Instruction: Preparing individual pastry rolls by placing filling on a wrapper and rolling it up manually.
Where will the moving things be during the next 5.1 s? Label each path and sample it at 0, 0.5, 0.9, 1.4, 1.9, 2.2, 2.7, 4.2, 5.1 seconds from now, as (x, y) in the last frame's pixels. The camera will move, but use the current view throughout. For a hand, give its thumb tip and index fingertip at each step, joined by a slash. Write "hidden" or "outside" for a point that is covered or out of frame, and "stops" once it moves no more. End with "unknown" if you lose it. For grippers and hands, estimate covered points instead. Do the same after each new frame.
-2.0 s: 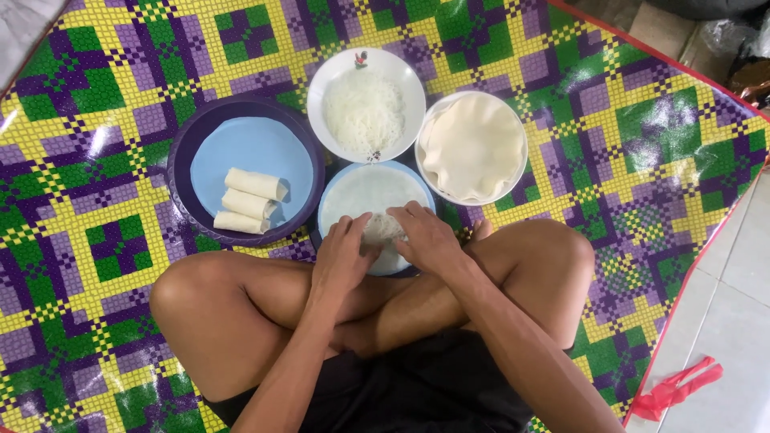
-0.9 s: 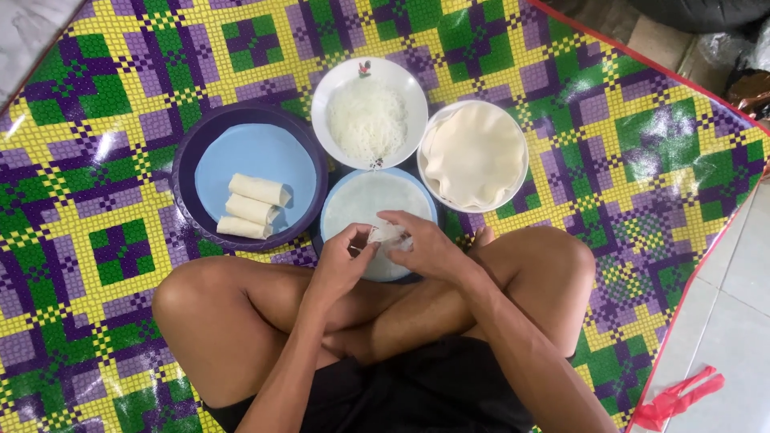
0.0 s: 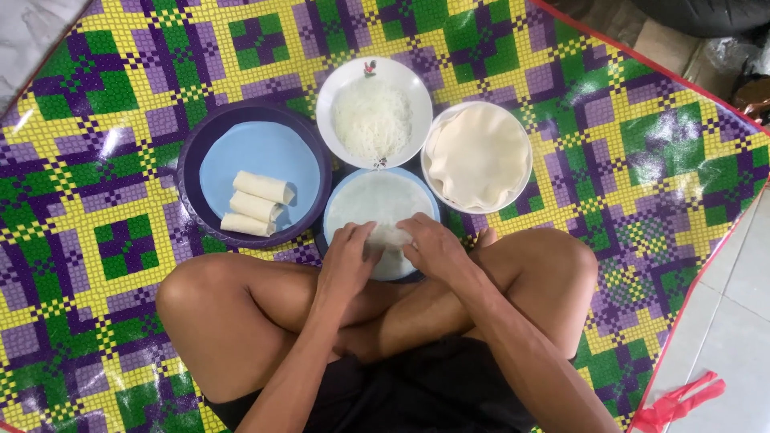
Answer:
left hand: (380, 249)/(376, 227) (376, 233)/(376, 238) (361, 198)/(360, 207) (352, 167)/(361, 156) (348, 172)/(357, 160) (353, 202)/(362, 177) (380, 232)/(384, 224) (381, 238)/(375, 229) (377, 239)/(374, 228)
right hand: (409, 245)/(398, 229) (399, 226)/(404, 234) (393, 193)/(394, 185) (382, 156)/(383, 160) (391, 143)/(388, 154) (400, 195)/(394, 201) (398, 229)/(399, 230) (394, 235)/(394, 226) (398, 236)/(393, 219)

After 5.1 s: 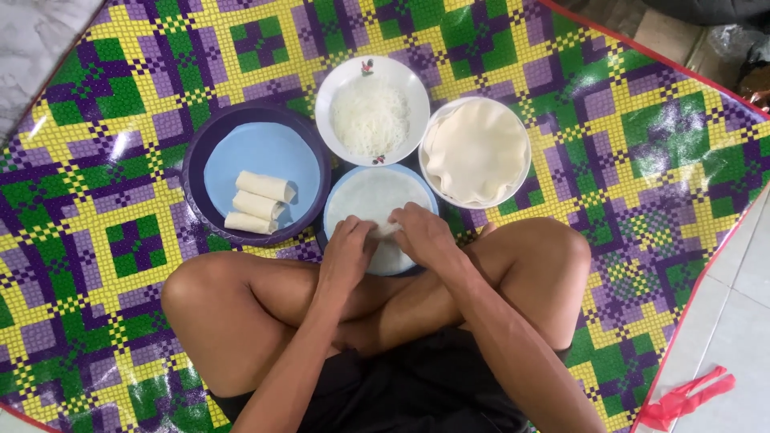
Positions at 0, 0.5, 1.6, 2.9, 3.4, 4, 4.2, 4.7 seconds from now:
left hand: (377, 239)/(374, 227) (375, 241)/(372, 227) (363, 169)/(363, 170) (356, 184)/(363, 175) (376, 233)/(371, 224) (381, 231)/(371, 209) (370, 214)/(361, 216) (354, 160)/(355, 161)
right hand: (398, 235)/(393, 219) (397, 233)/(394, 219) (403, 161)/(402, 155) (392, 202)/(391, 205) (396, 229)/(395, 222) (397, 229)/(393, 217) (398, 210)/(400, 214) (382, 152)/(384, 146)

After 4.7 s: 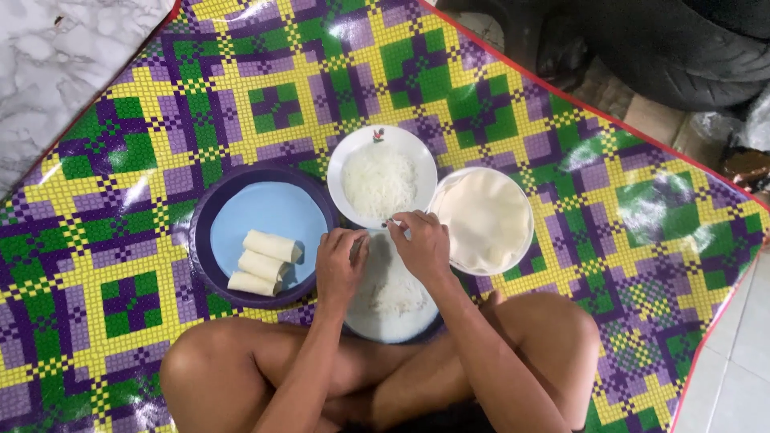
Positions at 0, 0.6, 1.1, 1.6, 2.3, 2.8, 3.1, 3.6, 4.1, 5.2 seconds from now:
left hand: (366, 236)/(366, 236) (369, 221)/(365, 215) (367, 244)/(368, 236) (376, 275)/(380, 264) (395, 285)/(395, 266) (397, 290)/(407, 281) (396, 291)/(402, 290) (393, 297)/(394, 296) (396, 297)/(394, 288) (393, 298)/(393, 286)
right hand: (392, 226)/(394, 220) (387, 204)/(382, 208) (427, 213)/(418, 219) (424, 274)/(419, 273) (418, 286)/(407, 275) (408, 289)/(403, 283) (411, 288)/(406, 280) (424, 289)/(413, 282) (414, 295)/(404, 282) (415, 298)/(405, 284)

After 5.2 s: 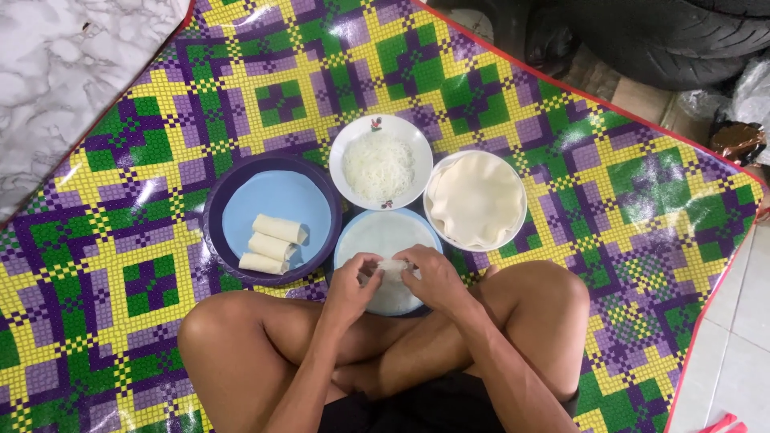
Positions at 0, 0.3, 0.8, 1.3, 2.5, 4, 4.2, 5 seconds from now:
left hand: (382, 270)/(383, 261) (390, 281)/(385, 257) (390, 279)/(387, 270) (377, 261)/(379, 264) (385, 286)/(377, 259) (385, 280)/(380, 265) stops
right hand: (403, 272)/(393, 258) (407, 277)/(403, 255) (409, 276)/(403, 266) (406, 252)/(404, 260) (390, 283)/(393, 248) (399, 280)/(395, 257) (406, 270)/(404, 263) (400, 274)/(392, 264)

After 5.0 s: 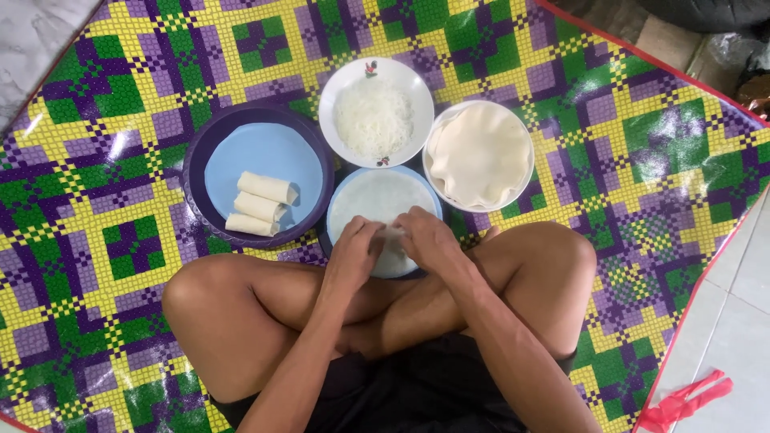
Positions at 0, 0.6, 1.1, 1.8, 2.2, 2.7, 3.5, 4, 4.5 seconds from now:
left hand: (384, 240)/(384, 228) (385, 243)/(374, 222) (385, 246)/(380, 224) (377, 219)/(377, 224) (352, 203)/(361, 222) (359, 161)/(364, 174) (353, 149)/(365, 152) (373, 163)/(369, 146) (391, 176)/(385, 155)
right hand: (404, 237)/(396, 227) (404, 243)/(400, 209) (406, 243)/(403, 227) (408, 207)/(412, 221) (408, 206)/(417, 218) (393, 166)/(395, 159) (395, 142)/(388, 148) (408, 134)/(399, 139) (406, 143)/(403, 149)

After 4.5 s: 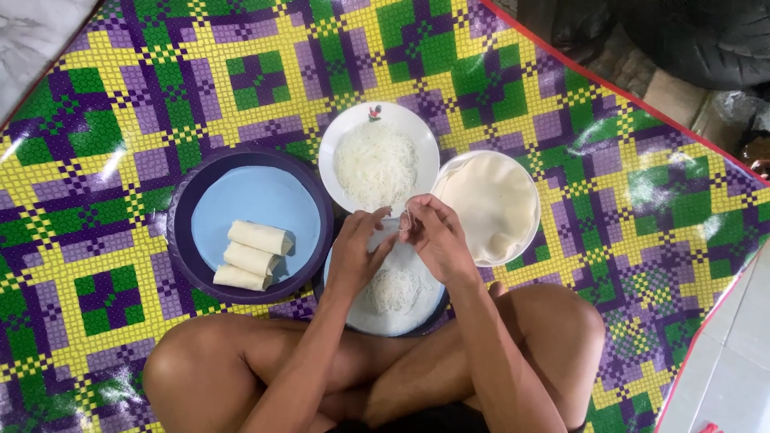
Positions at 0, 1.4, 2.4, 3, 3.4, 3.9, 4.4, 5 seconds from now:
left hand: (396, 235)/(389, 212) (372, 283)/(377, 280) (353, 219)/(360, 213) (363, 230)/(372, 222) (402, 241)/(384, 201) (399, 288)/(404, 281) (402, 287)/(405, 282) (374, 281)/(376, 278)
right hand: (414, 202)/(410, 208) (410, 280)/(397, 272) (387, 208)/(383, 211) (419, 191)/(405, 192) (422, 200)/(410, 204) (425, 248)/(414, 253) (427, 272)/(416, 274) (430, 254)/(416, 250)

